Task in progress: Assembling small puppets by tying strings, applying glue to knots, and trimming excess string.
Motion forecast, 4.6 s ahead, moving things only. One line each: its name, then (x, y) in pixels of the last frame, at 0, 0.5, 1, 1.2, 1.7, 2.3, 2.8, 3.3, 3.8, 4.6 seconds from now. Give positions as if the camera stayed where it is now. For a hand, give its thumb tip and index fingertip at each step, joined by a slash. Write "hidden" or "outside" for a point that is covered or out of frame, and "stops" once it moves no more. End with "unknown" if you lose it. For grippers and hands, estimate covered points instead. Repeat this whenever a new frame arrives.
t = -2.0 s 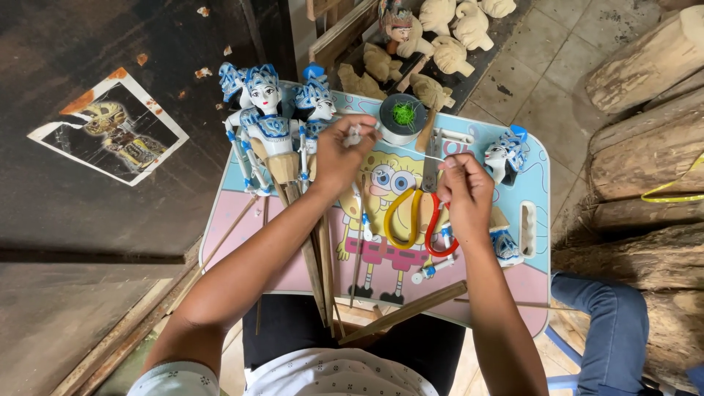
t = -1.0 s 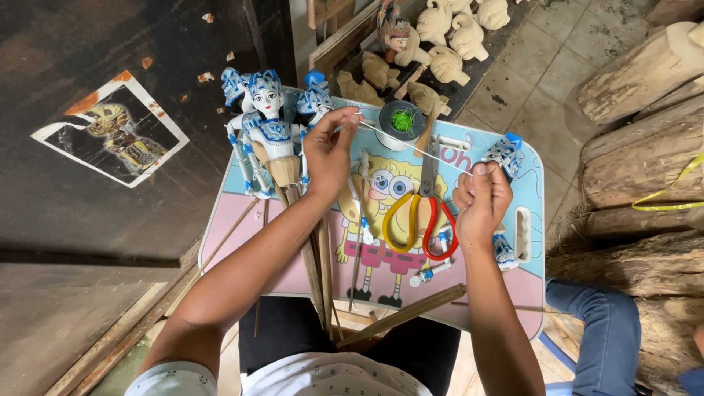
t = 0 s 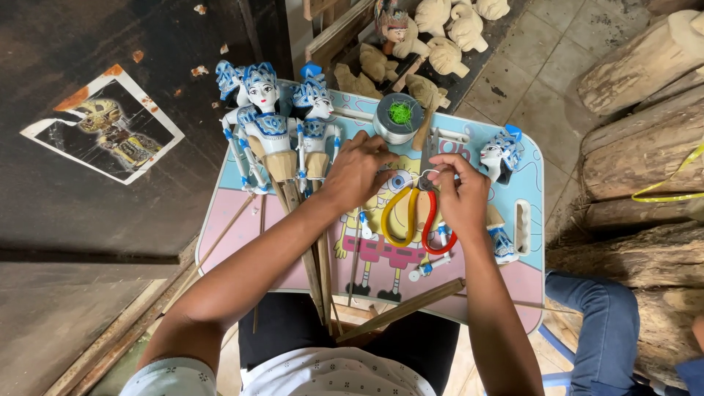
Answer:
white and blue jointed puppet arm: (364, 220) (364, 220) (364, 220) (364, 220) (359, 214) (381, 208) (413, 192) (433, 188) (429, 180) (424, 167)
left hand: (391, 172)/(397, 163) (386, 170)/(390, 173) (376, 128)/(379, 126) (352, 112)/(366, 109) (351, 122)/(362, 111) (378, 163)/(387, 158) (388, 150)/(394, 147) (397, 140)/(402, 132) (402, 155)/(407, 146) (406, 173)/(410, 159)
right hand: (447, 170)/(431, 164) (457, 171)/(441, 162) (373, 211)/(378, 207) (383, 208)/(386, 206) (368, 229)/(377, 223) (392, 216)/(392, 207) (436, 177)/(437, 170) (447, 165)/(440, 159) (442, 169)/(445, 152) (440, 169)/(434, 159)

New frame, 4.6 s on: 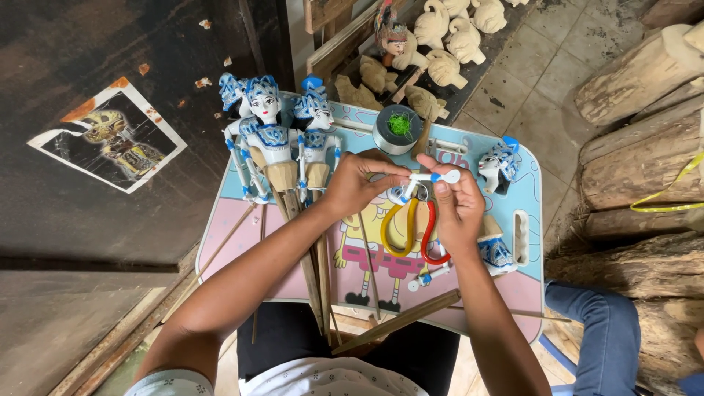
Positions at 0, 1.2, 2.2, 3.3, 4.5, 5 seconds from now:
white and blue jointed puppet arm: (422, 178) (432, 201) (444, 202) (444, 202) (428, 205) (428, 202)
left hand: (406, 184)/(409, 170) (401, 170)/(407, 161) (419, 206)/(423, 185) (404, 175)/(414, 173) (404, 175)/(414, 174) (402, 170)/(404, 158)
right hand: (438, 180)/(432, 170) (404, 195)/(405, 192) (433, 179)/(428, 182) (435, 174)/(428, 177) (406, 185)/(403, 184) (409, 188)/(404, 188)

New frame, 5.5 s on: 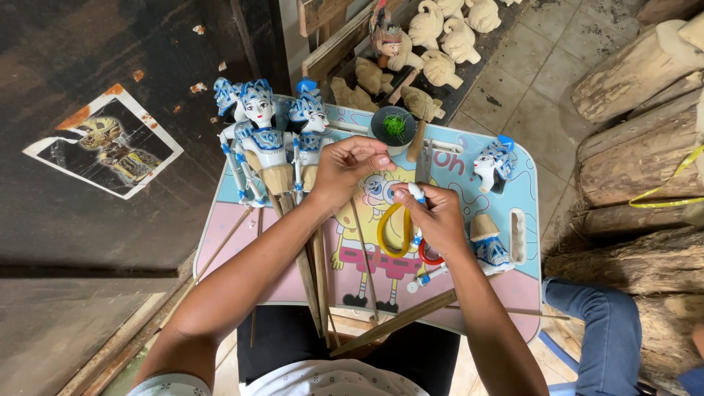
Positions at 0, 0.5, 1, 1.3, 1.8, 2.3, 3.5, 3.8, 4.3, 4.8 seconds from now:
white and blue jointed puppet arm: (419, 207) (422, 208) (422, 210) (423, 210) (422, 213) (422, 212) (439, 176) (429, 176) (417, 174) (407, 179)
left hand: (391, 161)/(388, 146) (404, 183)/(403, 172) (406, 185)/(409, 166) (406, 190)/(413, 179) (403, 197)/(413, 187) (400, 198)/(406, 188) (408, 203)/(409, 197) (408, 210)/(410, 203) (402, 194)/(404, 189) (396, 182)/(397, 178)
right hand: (397, 190)/(393, 190) (406, 189)/(399, 182) (406, 187)/(398, 186) (407, 188)/(398, 184) (402, 195)/(395, 199) (403, 199)/(394, 197) (448, 171)/(458, 164) (431, 173)/(444, 168) (431, 180)/(438, 144) (395, 193)/(389, 183)

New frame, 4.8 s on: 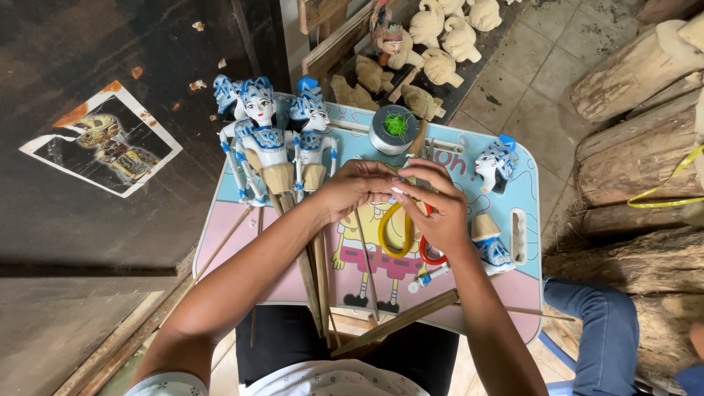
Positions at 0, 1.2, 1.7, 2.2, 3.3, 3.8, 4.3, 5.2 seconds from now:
white and blue jointed puppet arm: (409, 178) (429, 181) (422, 185) (426, 184) (424, 184) (432, 195) stops
left hand: (398, 181)/(399, 177) (400, 177)/(405, 171) (396, 174)/(410, 169) (395, 173)/(407, 166) (396, 174)/(408, 173) (399, 179)/(408, 175) stops
right hand: (398, 193)/(392, 182) (439, 178)/(436, 172) (415, 185)/(419, 166) (412, 181)/(420, 167) (410, 182)/(416, 168) (409, 187)/(411, 174) (411, 186)/(409, 182) (410, 182)/(412, 175)

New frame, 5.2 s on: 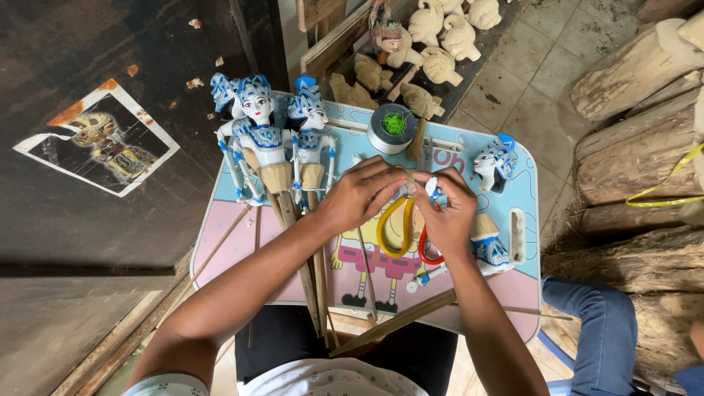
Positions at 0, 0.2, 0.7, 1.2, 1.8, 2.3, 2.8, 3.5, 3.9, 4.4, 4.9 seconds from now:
white and blue jointed puppet arm: (435, 192) (434, 194) (431, 188) (431, 191) (429, 194) (430, 196) (430, 195) (421, 185) stops

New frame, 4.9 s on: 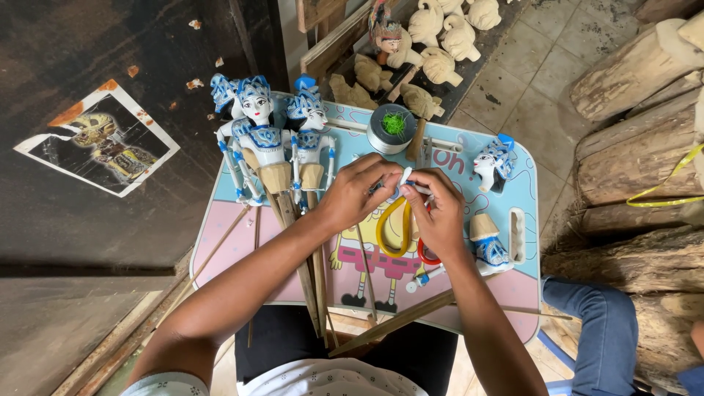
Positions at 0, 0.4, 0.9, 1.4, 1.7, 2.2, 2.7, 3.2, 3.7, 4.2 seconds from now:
white and blue jointed puppet arm: (417, 186) (422, 189) (422, 188) (423, 188) (423, 188) (422, 188) (420, 191) (419, 195) (417, 198) (417, 201)

